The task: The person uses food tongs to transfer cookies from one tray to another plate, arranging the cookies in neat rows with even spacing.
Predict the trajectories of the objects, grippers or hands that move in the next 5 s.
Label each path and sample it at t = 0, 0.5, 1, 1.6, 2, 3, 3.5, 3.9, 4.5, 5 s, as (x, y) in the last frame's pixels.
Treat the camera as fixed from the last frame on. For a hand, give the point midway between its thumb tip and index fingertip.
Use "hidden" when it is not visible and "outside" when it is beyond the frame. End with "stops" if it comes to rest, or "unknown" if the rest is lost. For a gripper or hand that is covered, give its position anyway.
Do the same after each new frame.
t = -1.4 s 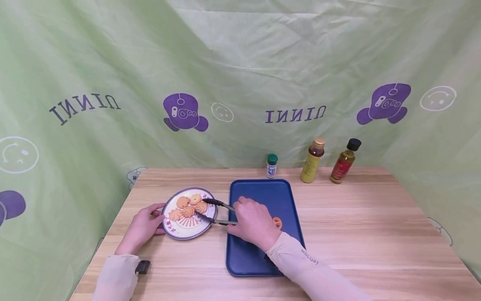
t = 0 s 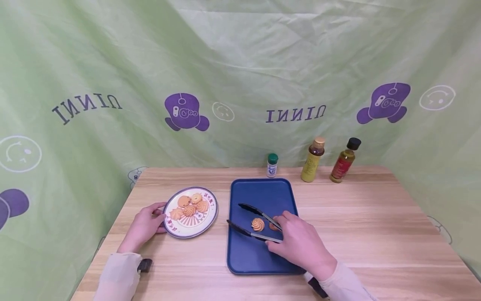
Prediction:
metal tongs with black tips: (266, 229) (288, 236) (291, 239) (291, 240) (290, 239) (267, 229) (230, 232) (218, 232) (213, 231) (219, 229)
round swirl cookie: (258, 224) (258, 224) (258, 224) (258, 223) (257, 223) (236, 214) (201, 222) (189, 223) stops
right hand: (272, 236) (294, 245) (297, 250) (298, 251) (297, 250) (273, 237) (238, 240) (224, 241) (220, 240) (225, 239)

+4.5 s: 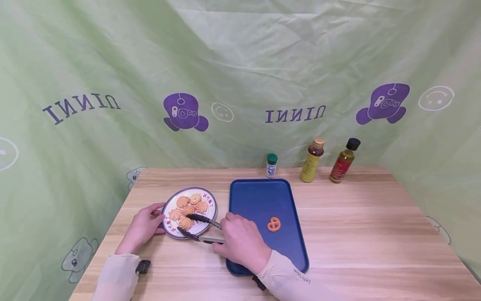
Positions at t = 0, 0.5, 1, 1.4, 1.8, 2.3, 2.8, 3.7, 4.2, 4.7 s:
metal tongs with black tips: (213, 232) (218, 230) (259, 222) (292, 227) (304, 232) (306, 237) (308, 244) (305, 245) (299, 236) (272, 222)
pretzel-shaped cookie: (274, 224) (274, 224) (274, 224) (274, 224) (274, 224) (274, 224) (274, 224) (275, 222) (267, 213) (241, 204)
right hand: (220, 241) (225, 240) (264, 232) (296, 232) (309, 239) (313, 246) (315, 254) (312, 256) (304, 245) (278, 229)

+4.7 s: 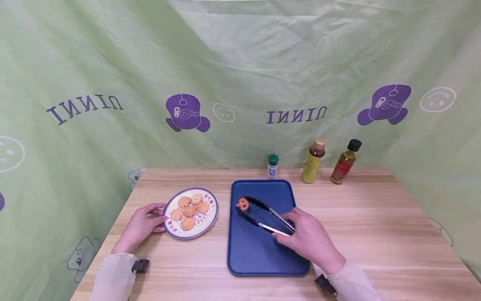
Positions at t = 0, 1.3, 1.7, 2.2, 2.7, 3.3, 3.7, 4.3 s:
metal tongs with black tips: (273, 222) (229, 229) (232, 230) (261, 218) (314, 211) (347, 214) (347, 217) (350, 220)
pretzel-shaped cookie: (242, 204) (201, 219) stops
right hand: (278, 229) (235, 236) (241, 238) (268, 225) (320, 219) (352, 219) (352, 230) (353, 233)

